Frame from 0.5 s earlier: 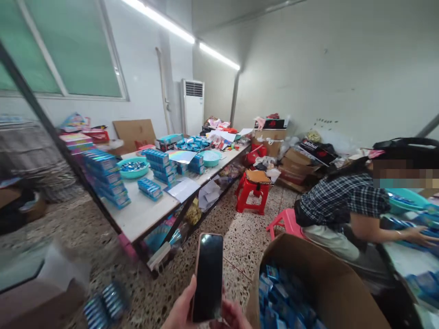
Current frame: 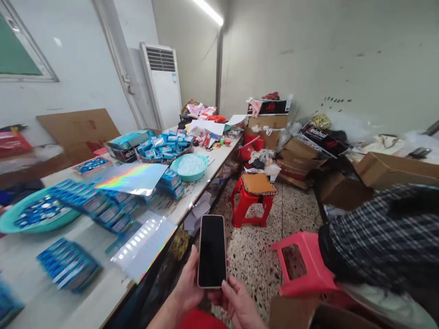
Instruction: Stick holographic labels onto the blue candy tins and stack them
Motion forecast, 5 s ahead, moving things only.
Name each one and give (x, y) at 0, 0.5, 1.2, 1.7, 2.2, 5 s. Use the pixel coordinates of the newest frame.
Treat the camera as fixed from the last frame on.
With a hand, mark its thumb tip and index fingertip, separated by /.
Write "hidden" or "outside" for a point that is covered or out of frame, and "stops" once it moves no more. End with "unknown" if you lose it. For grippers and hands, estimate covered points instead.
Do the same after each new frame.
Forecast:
black smartphone: (212, 251) (218, 165) (213, 133) (215, 127) (217, 129) hidden
left hand: (199, 245)/(222, 251) (212, 161)/(222, 162) (209, 133)/(215, 133) (212, 126)/(217, 126) (213, 130)/(218, 128) (175, 210)/(176, 214)
right hand: (221, 281)/(213, 277) (223, 169)/(219, 172) (218, 135)/(216, 138) (220, 125)/(217, 128) unknown

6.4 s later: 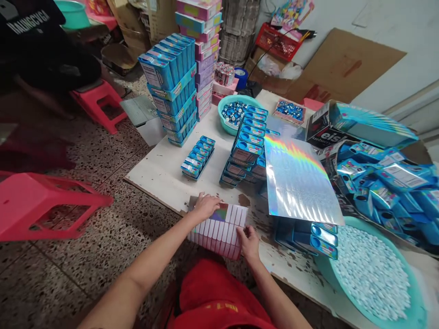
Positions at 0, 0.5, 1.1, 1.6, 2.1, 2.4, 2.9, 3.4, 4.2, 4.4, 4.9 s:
partly used holographic label sheet: (218, 227) (209, 237) (198, 230) (193, 216) (194, 210) (195, 209) (196, 205) (187, 200) (187, 200) (187, 200) (193, 208)
left hand: (219, 208)/(220, 207) (214, 218)/(217, 217) (196, 214)/(197, 217) (190, 198)/(192, 201) (195, 194)/(195, 196) (197, 193)/(197, 196) (198, 186)/(205, 184) (188, 155)/(189, 157) (186, 157)/(190, 155) (182, 161)/(191, 158) (193, 200)/(196, 200)
right hand: (240, 226)/(243, 226) (221, 220)/(221, 212) (208, 215)/(206, 214) (202, 201)/(203, 202) (202, 204)/(203, 197) (202, 204)/(202, 201) (209, 183)/(209, 187) (197, 156)/(198, 161) (202, 157)/(207, 160) (200, 156)/(208, 159) (197, 206)/(202, 205)

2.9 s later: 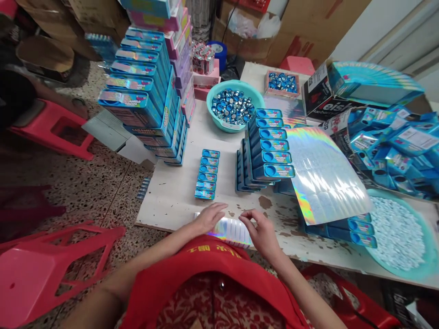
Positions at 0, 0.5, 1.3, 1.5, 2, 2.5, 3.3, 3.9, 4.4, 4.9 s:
partly used holographic label sheet: (225, 229) (214, 228) (214, 228) (214, 228) (221, 232) (219, 229) stops
small holographic label: hidden hidden hidden hidden hidden hidden (214, 193) (204, 169) (207, 169) (207, 174)
left hand: (223, 213)/(227, 206) (201, 184)/(201, 185) (192, 178)/(195, 173) (190, 185)/(198, 177) (218, 222)/(220, 220) (217, 214)/(219, 216) (211, 194)/(213, 195) (198, 166)/(199, 165) unknown
right hand: (241, 216)/(241, 219) (211, 183)/(212, 185) (211, 174)/(217, 175) (209, 174)/(218, 174) (223, 226)/(227, 222) (224, 225)/(223, 220) (218, 189)/(220, 193) (208, 167)/(211, 169) (208, 167)/(210, 166) (225, 214)/(225, 211)

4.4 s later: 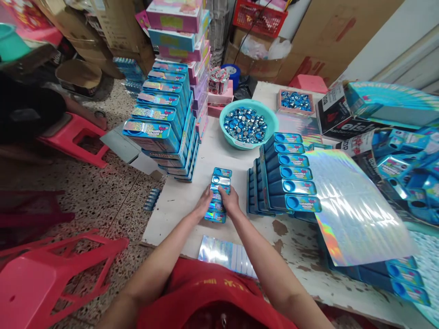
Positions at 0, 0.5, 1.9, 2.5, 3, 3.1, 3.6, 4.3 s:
small holographic label: hidden hidden (233, 252) (215, 188) (216, 188) stops
right hand: (220, 187)/(222, 185) (236, 240)/(236, 235) (241, 253)/(241, 257) (220, 189)/(221, 190) (220, 185)/(228, 184) (222, 184)/(228, 182) (227, 254)/(227, 250) (229, 253)/(230, 258)

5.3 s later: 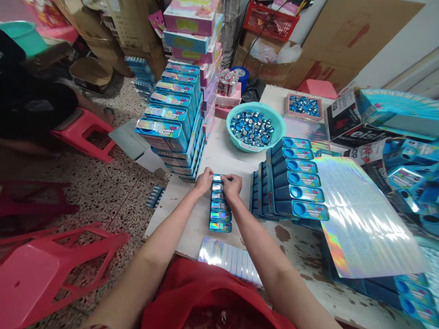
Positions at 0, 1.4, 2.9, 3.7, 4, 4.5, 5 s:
row of six blue candy tins: (221, 203) (175, 209) (178, 205) stops
row of six blue candy tins: (300, 179) (300, 179) (235, 206) stops
small holographic label: hidden hidden hidden hidden hidden (230, 249) (232, 233)
left hand: (212, 175)/(214, 175) (170, 201)/(167, 194) (221, 202)/(221, 195) (213, 238)/(213, 239) (213, 235)/(214, 236) (227, 248)/(226, 253) (222, 229)/(223, 227)
right hand: (223, 176)/(224, 178) (197, 225)/(196, 214) (248, 221)/(249, 209) (223, 254)/(219, 245) (224, 254)/(223, 257) (235, 245)/(237, 249) (236, 230)/(238, 231)

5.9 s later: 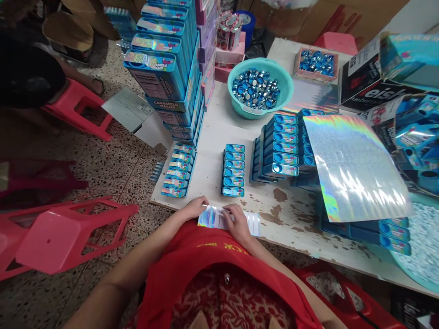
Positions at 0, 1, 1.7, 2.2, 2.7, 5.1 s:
partly used holographic label sheet: (228, 220) (226, 216) (226, 216) (223, 214) (229, 219) (234, 210)
small holographic label: hidden (216, 201) (231, 181) (233, 181) (233, 181) hidden
left hand: (205, 208)/(209, 206) (216, 200)/(218, 194) (219, 184)/(222, 181) (205, 201)/(206, 195) (209, 207)/(209, 205) unknown
right hand: (225, 211)/(222, 210) (224, 204)/(227, 208) (237, 180)/(245, 179) (235, 193)/(236, 187) (213, 209)/(213, 198) (238, 172)/(245, 168)

